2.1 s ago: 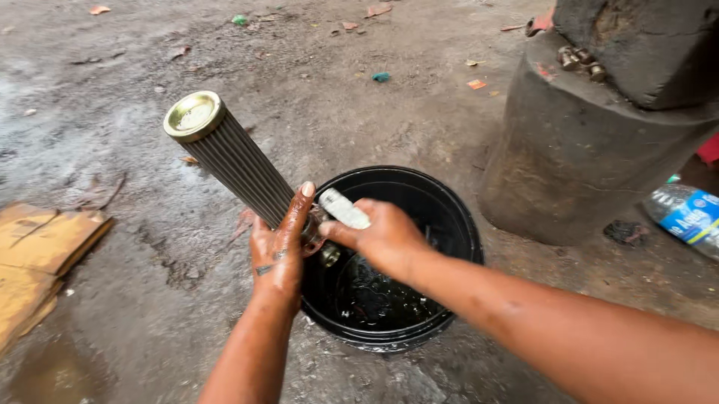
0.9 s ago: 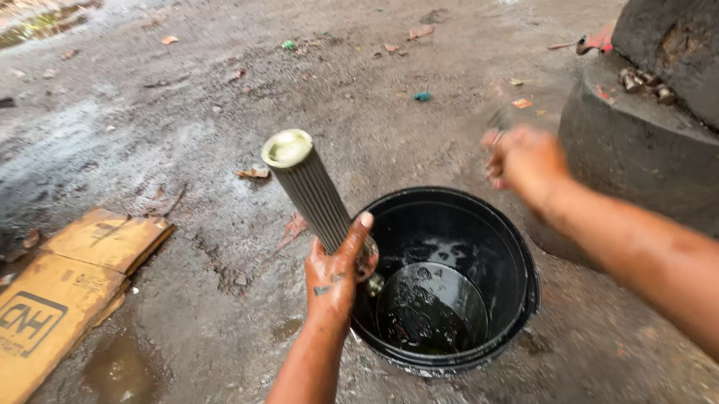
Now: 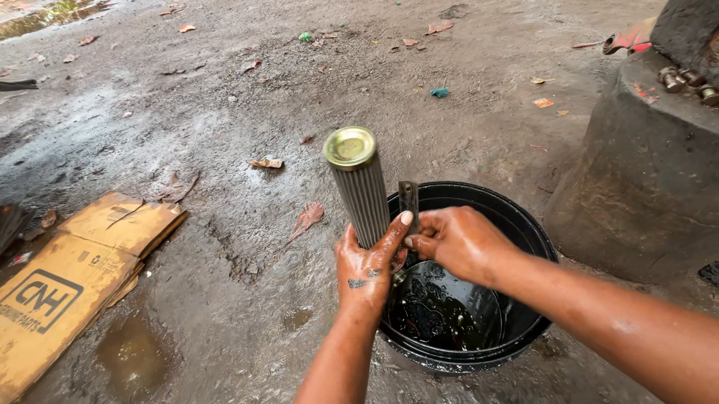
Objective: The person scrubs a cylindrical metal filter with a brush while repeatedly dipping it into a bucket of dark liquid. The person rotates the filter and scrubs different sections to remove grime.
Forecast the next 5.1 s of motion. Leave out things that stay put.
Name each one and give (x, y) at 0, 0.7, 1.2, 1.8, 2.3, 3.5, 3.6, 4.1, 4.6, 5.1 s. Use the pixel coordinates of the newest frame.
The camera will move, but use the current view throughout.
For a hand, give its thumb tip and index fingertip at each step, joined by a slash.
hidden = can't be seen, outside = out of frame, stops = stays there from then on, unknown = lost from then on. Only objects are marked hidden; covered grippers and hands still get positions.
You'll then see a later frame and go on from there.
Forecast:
cylindrical pleated metal filter with gold cap: (364, 196) (368, 196) (368, 197) (358, 180) (377, 235) (329, 205) (340, 197) (333, 193) stops
flat metal scraper blade: (409, 209) (412, 216) (415, 213) (451, 203) (415, 209) (364, 213) (364, 211) (367, 201) (375, 198) (373, 198)
left hand: (409, 218)/(386, 229) (413, 219)/(384, 233) (412, 214)/(353, 221) (416, 199)/(399, 211) (417, 282)/(406, 266) (365, 267)/(361, 243) (369, 263)/(362, 243) (370, 257)/(362, 240) (370, 257)/(359, 237) (369, 254)/(359, 233)
right hand: (411, 240)/(411, 242) (413, 248)/(418, 245) (413, 243)/(421, 242) (435, 225)/(424, 230) (416, 239)/(400, 247) (369, 237)/(360, 219) (369, 232)/(366, 214) (374, 229)/(375, 220) (377, 229)/(382, 229) (375, 230)/(380, 231)

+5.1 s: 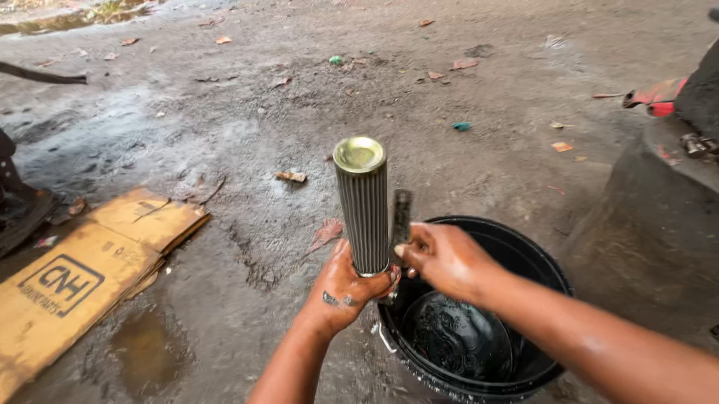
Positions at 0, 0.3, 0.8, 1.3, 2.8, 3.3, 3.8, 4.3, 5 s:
flat metal scraper blade: (401, 222) (404, 227) (402, 233) (400, 239) (394, 217) (388, 216) (390, 219) (403, 222) (411, 224)
right hand: (402, 253)/(405, 255) (402, 253)/(410, 254) (402, 256)/(402, 252) (403, 257)/(402, 255) (394, 250)/(391, 235) (398, 248)/(394, 230) (402, 253)/(395, 234) (405, 254)/(401, 236) (405, 256)/(406, 241)

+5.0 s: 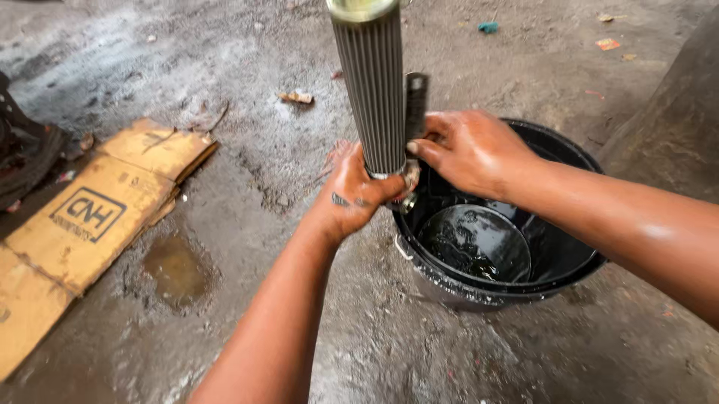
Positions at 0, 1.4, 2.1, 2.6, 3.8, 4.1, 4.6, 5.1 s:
cylindrical pleated metal filter with gold cap: (375, 92) (373, 105) (370, 101) (357, 112) (356, 100) (343, 95) (322, 94) (330, 89)
flat metal scraper blade: (416, 109) (416, 123) (419, 131) (443, 119) (441, 119) (443, 124) (437, 139) (405, 162)
left hand: (399, 178)/(394, 155) (399, 174)/(391, 147) (396, 172)/(386, 148) (392, 170)/(382, 146) (394, 149)/(369, 150) (389, 142)/(372, 158) (382, 134)/(359, 156) (386, 128)/(365, 158)
right hand: (408, 145)/(410, 132) (413, 149)/(421, 142) (425, 154)/(430, 146) (433, 149)/(439, 141) (433, 137)/(435, 146) (437, 139)/(433, 141) (433, 155)/(435, 158) (397, 163)/(412, 176)

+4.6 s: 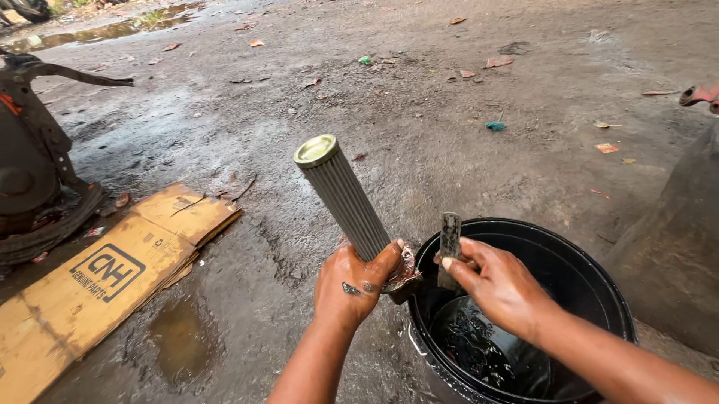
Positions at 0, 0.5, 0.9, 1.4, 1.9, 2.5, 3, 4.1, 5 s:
cylindrical pleated metal filter with gold cap: (348, 206) (356, 203) (357, 201) (375, 201) (404, 207) (393, 213) (391, 208) (392, 215) (390, 209)
flat metal scraper blade: (449, 249) (420, 268) (454, 311) (450, 262) (432, 234) (434, 246) (461, 233) (442, 239) (438, 236)
left hand: (400, 246)/(377, 260) (404, 242)/(383, 263) (405, 243)/(373, 249) (415, 261)/(391, 255) (419, 283)/(401, 255) (416, 282)/(403, 258) (413, 280)/(404, 258) (417, 284)/(403, 262) (418, 271)/(404, 253)
right hand: (446, 264)/(447, 266) (412, 269)/(425, 282) (448, 323)/(468, 316) (468, 272)/(453, 258) (429, 256)/(435, 263) (429, 265)/(431, 254) (454, 258)/(442, 249) (434, 262)/(433, 263) (425, 255)/(425, 256)

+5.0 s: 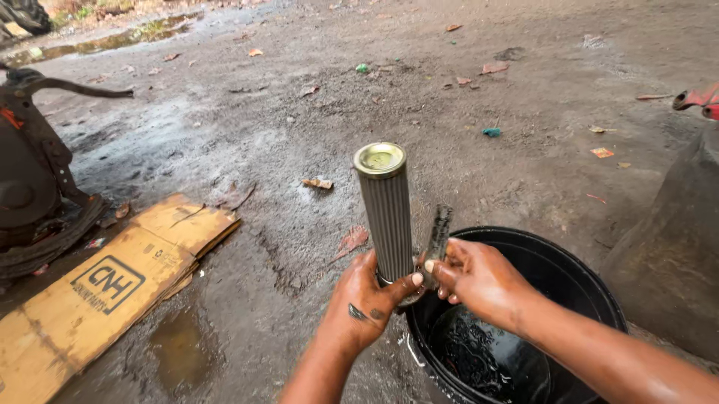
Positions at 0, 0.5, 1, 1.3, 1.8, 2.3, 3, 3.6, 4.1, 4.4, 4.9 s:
cylindrical pleated metal filter with gold cap: (389, 217) (388, 215) (383, 216) (378, 215) (380, 222) (362, 218) (345, 236) (376, 234) (413, 228) (402, 227) (384, 229)
flat metal scraper blade: (437, 242) (438, 238) (437, 279) (453, 246) (446, 251) (443, 255) (447, 235) (433, 270) (430, 256) (427, 248) (430, 244)
left hand: (418, 279)/(404, 261) (416, 278)/(398, 262) (415, 275)/(395, 266) (414, 278)/(400, 266) (414, 281)/(397, 267) (405, 275)/(391, 255) (394, 278)/(382, 246) (406, 291)/(400, 268) (412, 295)/(401, 268) (409, 293)/(404, 269) (406, 291)/(402, 272)
right hand: (424, 262)/(424, 263) (426, 265)/(430, 268) (429, 290)/(427, 285) (446, 268)/(443, 266) (429, 275)/(436, 283) (432, 277)/(437, 284) (423, 257)/(432, 267) (434, 280)/(446, 280) (427, 272)/(436, 267) (422, 272)/(424, 267) (425, 266)/(431, 267)

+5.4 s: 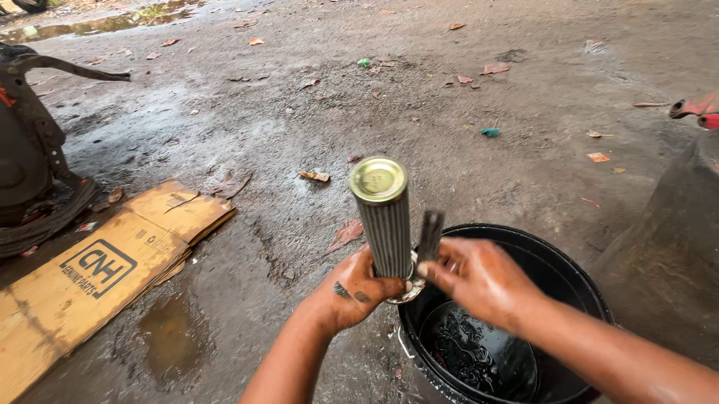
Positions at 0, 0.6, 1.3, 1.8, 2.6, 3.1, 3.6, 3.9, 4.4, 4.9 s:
cylindrical pleated metal filter with gold cap: (386, 224) (382, 218) (366, 213) (403, 212) (406, 216) (400, 214) (403, 216) (405, 219) (433, 227) (431, 222)
flat metal scraper blade: (429, 241) (427, 238) (437, 240) (438, 249) (447, 238) (437, 238) (439, 254) (452, 258) (487, 230) (455, 250)
left hand: (403, 289)/(399, 266) (404, 283)/(395, 268) (400, 257)/(383, 250) (429, 255)/(380, 240) (433, 256)/(379, 237) (430, 257)/(386, 247) (430, 259)/(384, 252) (433, 260)/(377, 230) (443, 267)/(422, 233) (437, 262)/(417, 227)
right hand: (421, 268)/(424, 260) (419, 269)/(422, 268) (425, 270)/(442, 278) (427, 272)/(438, 275) (432, 274)/(450, 279) (424, 271)/(432, 265) (429, 272)/(441, 268) (442, 285)/(450, 292) (465, 247)/(468, 269) (439, 279)/(445, 281)

